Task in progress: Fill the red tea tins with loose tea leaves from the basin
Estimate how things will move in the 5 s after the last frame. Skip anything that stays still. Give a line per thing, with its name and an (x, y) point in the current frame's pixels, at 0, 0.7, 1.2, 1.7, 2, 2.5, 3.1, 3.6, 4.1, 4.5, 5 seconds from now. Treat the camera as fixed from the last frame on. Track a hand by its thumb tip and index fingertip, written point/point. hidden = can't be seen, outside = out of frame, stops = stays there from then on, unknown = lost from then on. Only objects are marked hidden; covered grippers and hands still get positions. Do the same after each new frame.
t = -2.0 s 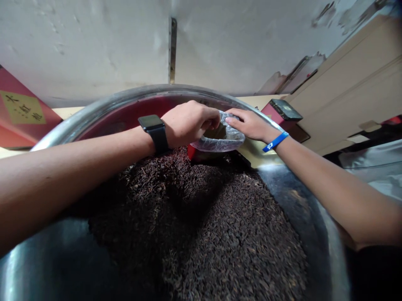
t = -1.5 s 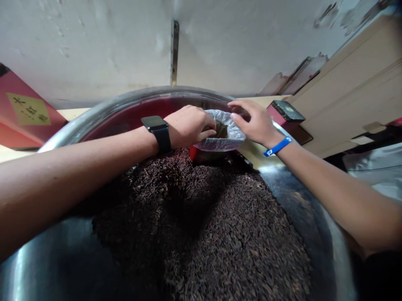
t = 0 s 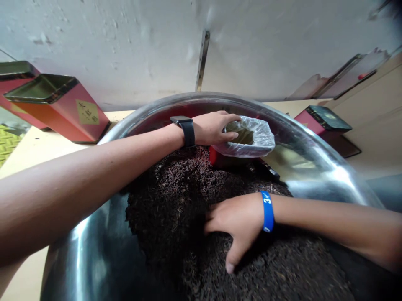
right hand: (230, 269)/(209, 234) (211, 196)/(210, 187) (206, 209)/(204, 201) (203, 193)/(207, 195) (201, 198)/(206, 203) (201, 204)/(207, 201) (202, 195)/(203, 196) (204, 203)/(207, 198) (204, 217)/(206, 218) (208, 190)/(210, 192) (202, 240)/(200, 218)

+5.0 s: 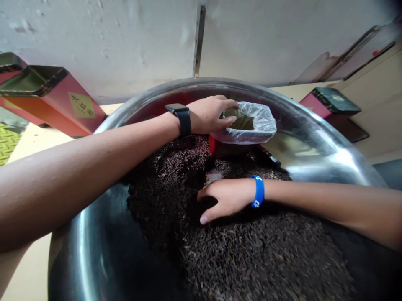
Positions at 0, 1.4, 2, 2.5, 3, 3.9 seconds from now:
red tea tin with plastic liner: (243, 130) hidden (240, 139) (241, 137) (240, 138) (238, 138)
right hand: (202, 226)/(200, 206) (233, 125)/(225, 121) (236, 120)/(233, 116) (237, 122)/(228, 114) (236, 121)/(232, 121) (236, 124)/(230, 123)

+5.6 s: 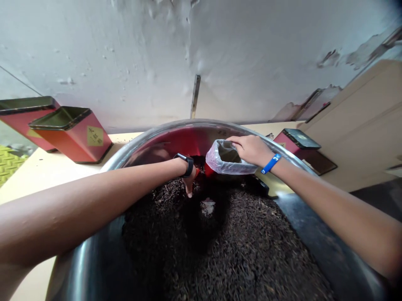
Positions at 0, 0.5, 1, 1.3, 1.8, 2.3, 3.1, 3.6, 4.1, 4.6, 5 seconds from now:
handful of dark tea leaves: hidden hidden (197, 145) (208, 131) (218, 141) (217, 142) (219, 145) (219, 145) hidden hidden hidden
left hand: (190, 195)/(195, 178) (192, 187)/(197, 181) (199, 156)/(201, 149) (214, 143)/(215, 134) (221, 150)/(230, 141) (220, 148)/(232, 138) (221, 150)/(234, 139) (220, 151)/(233, 139) (222, 150)/(233, 143) (221, 144)/(222, 143) (222, 151)/(221, 149)
right hand: (234, 144)/(226, 141) (235, 143)/(227, 140) (234, 145)/(224, 141) (233, 145)/(225, 140) (230, 145)/(223, 141) (231, 144)/(223, 142) (232, 145)/(224, 144) (233, 145)/(224, 143) (232, 145)/(224, 144) (231, 143)/(224, 140) (218, 191)/(213, 186)

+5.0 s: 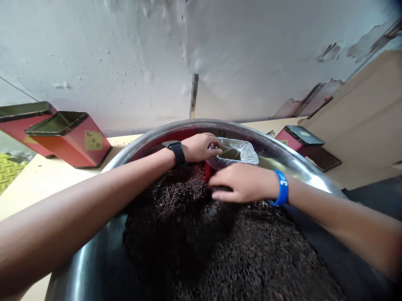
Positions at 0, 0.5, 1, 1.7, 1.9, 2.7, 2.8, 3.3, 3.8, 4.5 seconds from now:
red tea tin with plastic liner: (232, 157) (233, 159) (232, 159) (230, 168) (230, 168) (230, 168) (230, 169) (226, 166) (232, 163) (230, 162)
handful of dark tea leaves: hidden hidden (227, 218) (230, 153) (231, 153) (230, 154) (231, 154) hidden hidden hidden
left hand: (222, 151)/(222, 150) (222, 152)/(222, 150) (222, 153)/(223, 134) (221, 160)/(227, 140) (221, 160)/(227, 140) (222, 160)/(226, 140) (222, 160)/(226, 140) (220, 154)/(222, 139) stops
right hand: (220, 194)/(214, 188) (247, 248)/(228, 215) (231, 242)/(219, 234) (225, 158)/(220, 156) (225, 158)/(221, 157) (224, 159)/(224, 159) (224, 158)/(224, 159) (225, 149)/(227, 145) (199, 235)/(182, 203) (180, 224)/(177, 221)

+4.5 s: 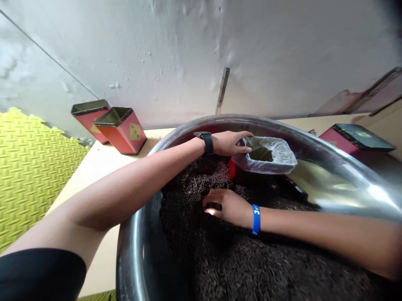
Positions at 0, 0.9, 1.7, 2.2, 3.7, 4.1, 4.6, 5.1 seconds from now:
red tea tin with plastic liner: (261, 160) (253, 155) (257, 160) (250, 162) (260, 159) (262, 159) (257, 162) (254, 163)
handful of dark tea leaves: hidden hidden hidden hidden (227, 252) (235, 235) (262, 140) (262, 148)
left hand: (250, 150)/(253, 136) (252, 147)/(253, 138) (244, 145)/(251, 137) (243, 146)/(249, 140) (252, 147)/(251, 137) (247, 142)/(250, 137) (239, 145)/(247, 139) (236, 154)/(237, 151)
right hand: (207, 212)/(203, 208) (256, 168)/(262, 175) (264, 147)/(268, 150) (248, 143)/(251, 149) (222, 276)/(217, 244) (227, 246)/(223, 232) (252, 146)/(249, 142) (254, 149)/(251, 146)

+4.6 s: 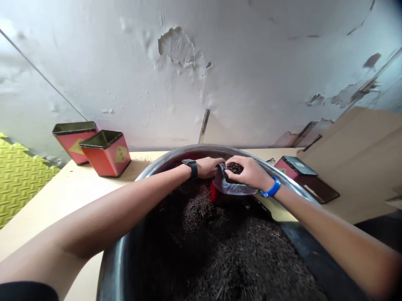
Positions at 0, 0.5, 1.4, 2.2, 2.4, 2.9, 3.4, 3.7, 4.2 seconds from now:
left hand: (218, 171)/(224, 166) (216, 178)/(217, 175) (229, 173)/(238, 171) (228, 178)/(233, 177) (230, 176)/(237, 173) (227, 178)/(234, 176) (225, 178)/(234, 176) (228, 173)/(239, 171) (226, 177)/(233, 176)
right hand: (228, 173)/(225, 169) (229, 175)/(227, 172) (230, 175)/(231, 174) (230, 179)/(228, 175) (230, 178)/(229, 176) (231, 179)/(228, 176) (231, 178)/(228, 177) (230, 176)/(227, 174) (230, 179)/(231, 179)

